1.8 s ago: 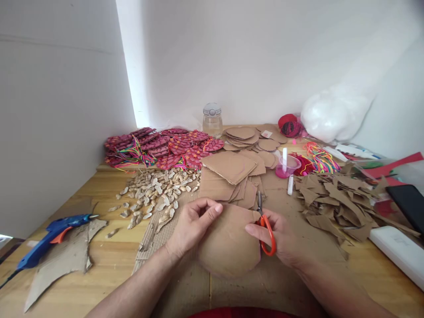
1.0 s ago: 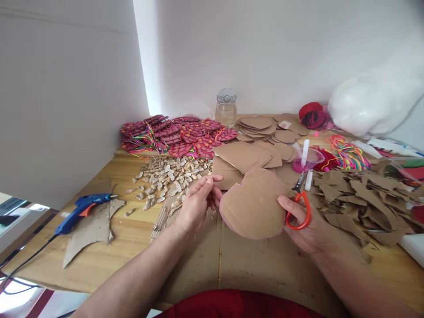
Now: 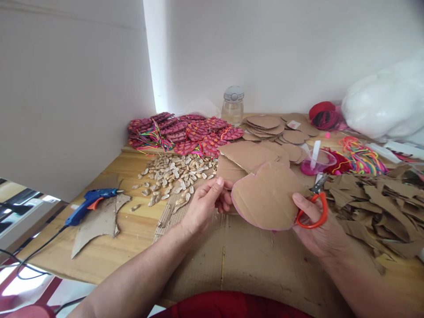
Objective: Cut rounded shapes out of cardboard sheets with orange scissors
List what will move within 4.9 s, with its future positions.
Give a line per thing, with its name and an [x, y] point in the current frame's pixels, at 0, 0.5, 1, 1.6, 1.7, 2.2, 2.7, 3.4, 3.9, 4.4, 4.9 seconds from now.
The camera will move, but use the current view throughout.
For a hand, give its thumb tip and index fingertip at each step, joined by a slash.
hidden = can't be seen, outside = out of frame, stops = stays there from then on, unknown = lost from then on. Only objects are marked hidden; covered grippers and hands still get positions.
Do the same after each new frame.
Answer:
rounded cardboard piece: [268, 196] [267, 199] [262, 200] [264, 194] [268, 189] [270, 187] [258, 198] [235, 186] [232, 203] [232, 202] [220, 151]
orange scissors: [314, 204] [313, 207] [312, 209] [316, 207] [319, 205] [321, 205] [305, 211] [298, 212] [284, 238] [276, 244] [296, 228]
left hand: [224, 178]/[234, 190] [249, 202]/[244, 205] [261, 224]/[254, 214] [219, 190]/[246, 211] [221, 184]/[243, 199] [219, 183]/[247, 198] [251, 219]/[251, 201] [237, 196]/[220, 176] [227, 205]/[223, 205] [226, 204]/[225, 209] [205, 146]/[205, 144]
right hand: [292, 192]/[285, 186] [290, 195]/[283, 178] [288, 197]/[279, 182] [293, 196]/[293, 199] [298, 193]/[298, 197] [300, 192]/[301, 196] [285, 201]/[280, 200] [281, 204]/[282, 205] [267, 231]/[264, 235] [259, 242]/[259, 242] [281, 221]/[280, 219]

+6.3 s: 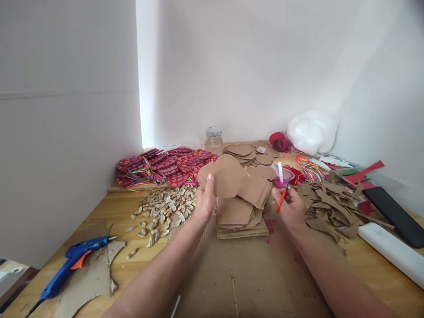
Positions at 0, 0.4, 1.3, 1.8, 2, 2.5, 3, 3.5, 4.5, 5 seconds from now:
rounded cardboard piece: [223, 177] [238, 194] [231, 199] [240, 202] [244, 204] stops
orange scissors: [283, 197] [282, 221] [277, 221] [276, 224] [277, 224] [277, 222] [279, 221] [283, 221] stops
left hand: [211, 175]/[212, 171] [232, 199]/[229, 192] [238, 208]/[229, 201] [247, 213]/[237, 205] [253, 217]/[248, 213] [246, 215]/[236, 207] [245, 214]/[241, 214] [247, 214]/[242, 211] stops
right hand: [271, 189]/[276, 194] [271, 212]/[265, 212] [266, 217]/[266, 217] [270, 220]/[268, 230] [270, 217]/[268, 228] [268, 215]/[270, 226] [272, 216]/[271, 226] [277, 216]/[276, 230] stops

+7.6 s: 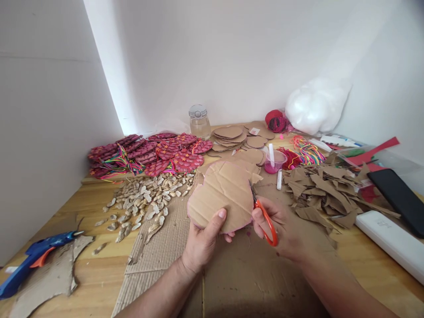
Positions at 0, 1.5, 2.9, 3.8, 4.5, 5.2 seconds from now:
rounded cardboard piece: [221, 196] [222, 197] [220, 204] stops
left hand: [224, 210]/[222, 207] [225, 212]/[225, 214] [223, 219]/[222, 220] [222, 219]/[222, 219] [220, 218]/[218, 217] [218, 215]/[205, 196]

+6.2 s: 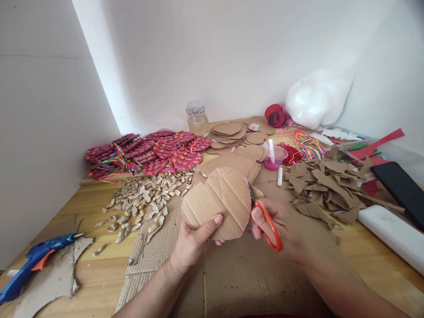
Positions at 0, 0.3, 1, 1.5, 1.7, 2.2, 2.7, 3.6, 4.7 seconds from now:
orange scissors: [263, 219] [263, 219] [263, 220] [262, 218] [264, 219] [263, 219] [263, 217] [261, 219] [270, 208]
left hand: [221, 215]/[204, 192] [222, 216]/[204, 192] [221, 217]/[211, 199] [219, 215]/[202, 192] [220, 217]/[201, 191] [219, 216]/[202, 190] [222, 217]/[206, 192] [216, 216]/[206, 193] [220, 214]/[200, 188]
right hand: [251, 207]/[261, 227] [250, 208]/[263, 225] [251, 209]/[260, 225] [247, 210]/[257, 226] [246, 211]/[261, 228] [250, 209]/[257, 225] [249, 209]/[258, 222] [247, 210]/[257, 226] [259, 196]/[264, 214]

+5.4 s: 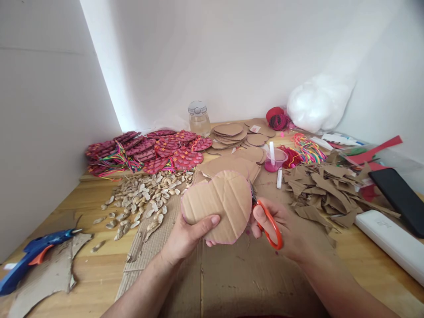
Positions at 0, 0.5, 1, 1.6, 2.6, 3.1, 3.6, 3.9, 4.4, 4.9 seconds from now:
rounded cardboard piece: [217, 207] [218, 207] [217, 206] [216, 206] [224, 214] [223, 253] [223, 281] [228, 309] outside [230, 317]
orange scissors: [264, 217] [265, 219] [264, 217] [262, 219] [268, 216] [256, 229] [260, 247] [284, 279] [285, 283] [287, 278]
left hand: [219, 217]/[211, 200] [218, 217]/[207, 197] [219, 216]/[204, 194] [218, 216]/[204, 194] [205, 207]/[213, 195] [221, 215]/[222, 217] [223, 235]/[228, 227] [233, 252]/[237, 244] [240, 262]/[242, 253] [241, 260]/[246, 251]
right hand: [254, 206]/[262, 226] [255, 205]/[261, 228] [254, 207]/[266, 226] [250, 207]/[264, 226] [244, 215]/[254, 221] [237, 236]/[245, 233] [239, 257]/[255, 255] [259, 287]/[276, 285] [259, 294]/[282, 289] [261, 285]/[289, 283]

